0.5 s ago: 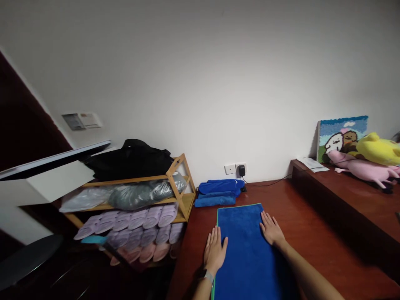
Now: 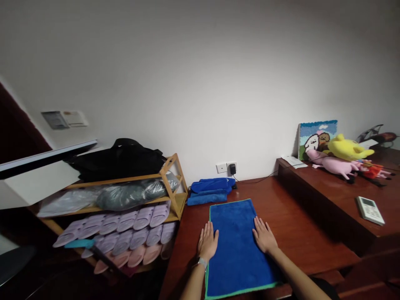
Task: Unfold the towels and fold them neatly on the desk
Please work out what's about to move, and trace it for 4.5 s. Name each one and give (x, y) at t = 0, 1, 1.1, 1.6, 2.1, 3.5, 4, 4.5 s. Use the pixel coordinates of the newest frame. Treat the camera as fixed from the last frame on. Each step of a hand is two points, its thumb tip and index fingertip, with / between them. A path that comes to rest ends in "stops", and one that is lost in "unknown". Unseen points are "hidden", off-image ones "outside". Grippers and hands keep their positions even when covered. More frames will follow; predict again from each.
left hand: (217, 230)/(211, 222) (217, 241)/(212, 230) (217, 240)/(211, 230) (254, 242)/(249, 228) (217, 269)/(213, 252) (215, 279)/(214, 259) unknown
right hand: (253, 229)/(254, 219) (253, 230)/(254, 219) (252, 229)/(253, 218) (256, 244)/(255, 231) (256, 243)/(256, 230) (261, 264)/(259, 248) unknown

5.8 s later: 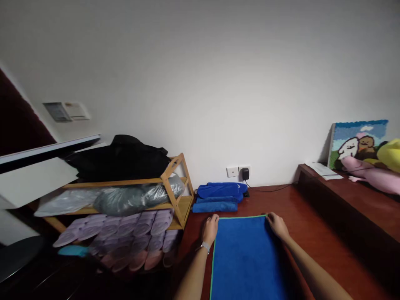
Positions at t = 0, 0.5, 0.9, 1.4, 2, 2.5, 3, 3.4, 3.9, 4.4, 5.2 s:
left hand: (217, 218)/(220, 220) (231, 217)/(236, 213) (260, 221)/(257, 212) (229, 221)/(225, 213) (266, 223)/(262, 214) (229, 230)/(223, 219) (238, 231)/(237, 218) (260, 244)/(254, 230) (226, 249)/(222, 234) (264, 254)/(259, 237) (220, 259)/(215, 244)
right hand: (267, 216)/(265, 216) (262, 217)/(260, 209) (262, 221)/(262, 212) (261, 220)/(262, 211) (263, 226)/(260, 215) (261, 222)/(261, 213) (266, 237)/(266, 225) (267, 239)/(266, 226) (268, 242)/(268, 229) (270, 250)/(269, 235) (271, 257)/(270, 241)

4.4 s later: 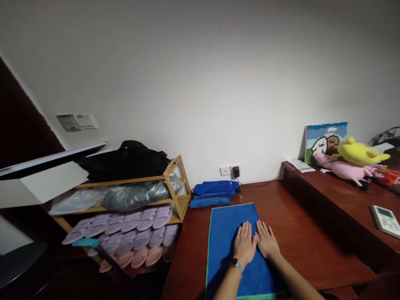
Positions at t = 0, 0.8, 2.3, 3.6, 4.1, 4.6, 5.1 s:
left hand: (250, 236)/(248, 223) (215, 244)/(210, 233) (217, 270)/(214, 252) (215, 286)/(210, 265) (266, 267)/(262, 247) (216, 274)/(211, 257) (220, 267)/(216, 251)
right hand: (256, 234)/(256, 222) (257, 238)/(257, 226) (263, 269)/(263, 251) (268, 284)/(265, 264) (267, 283)/(264, 265) (264, 273)/(263, 256) (255, 242)/(256, 230)

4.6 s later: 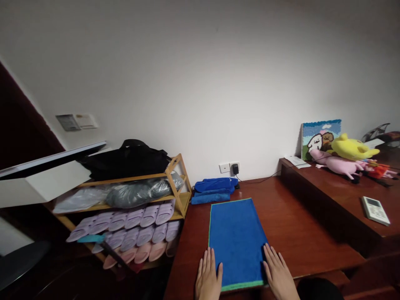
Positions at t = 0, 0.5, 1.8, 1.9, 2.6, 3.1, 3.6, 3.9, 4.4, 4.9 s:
left hand: (217, 264)/(212, 249) (221, 257)/(217, 243) (221, 237)/(217, 225) (229, 232)/(226, 220) (219, 228)/(212, 220) (218, 230)/(212, 221) (244, 209)/(240, 203) (219, 211)/(214, 205) (236, 208)/(233, 201) (229, 209)/(224, 204)
right hand: (263, 261)/(261, 246) (254, 234)/(255, 223) (251, 223)/(252, 214) (251, 223)/(252, 214) (251, 223)/(253, 214) (246, 207)/(248, 200) stops

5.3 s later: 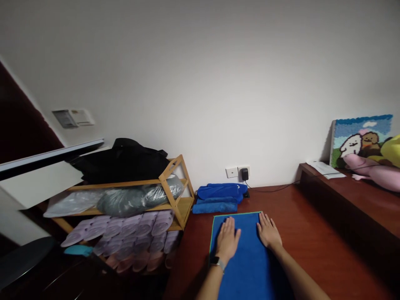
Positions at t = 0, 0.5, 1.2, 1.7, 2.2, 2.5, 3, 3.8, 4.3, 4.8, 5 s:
left hand: (239, 230)/(234, 219) (226, 244)/(218, 231) (220, 245)/(213, 233) (260, 265)/(253, 247) (228, 275)/(219, 255) (228, 274)/(220, 254) (266, 285)/(259, 260) (224, 294)/(218, 269) outside/(257, 274) outside/(212, 284) outside/(211, 283)
right hand: (258, 224)/(260, 214) (258, 224)/(260, 214) (266, 250)/(267, 236) (266, 250)/(266, 235) (269, 261)/(269, 244) (273, 282)/(273, 260) (274, 282)/(273, 261) outside/(278, 281) outside/(275, 282) (276, 292)/(274, 268) (271, 281)/(271, 260)

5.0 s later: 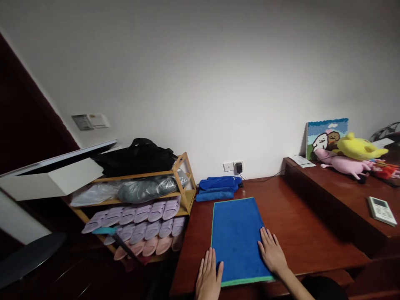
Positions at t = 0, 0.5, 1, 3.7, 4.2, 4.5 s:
blue towel with green trim: (239, 238) (239, 238) (239, 238) (272, 191) stops
left hand: (220, 264)/(214, 247) (249, 237)/(243, 225) (221, 243)/(214, 232) (196, 231)/(195, 223) stops
right hand: (258, 241)/(259, 229) (259, 242)/(260, 229) (254, 233)/(252, 224) (257, 189)/(261, 184) (229, 197)/(229, 188) (225, 200)/(224, 195)

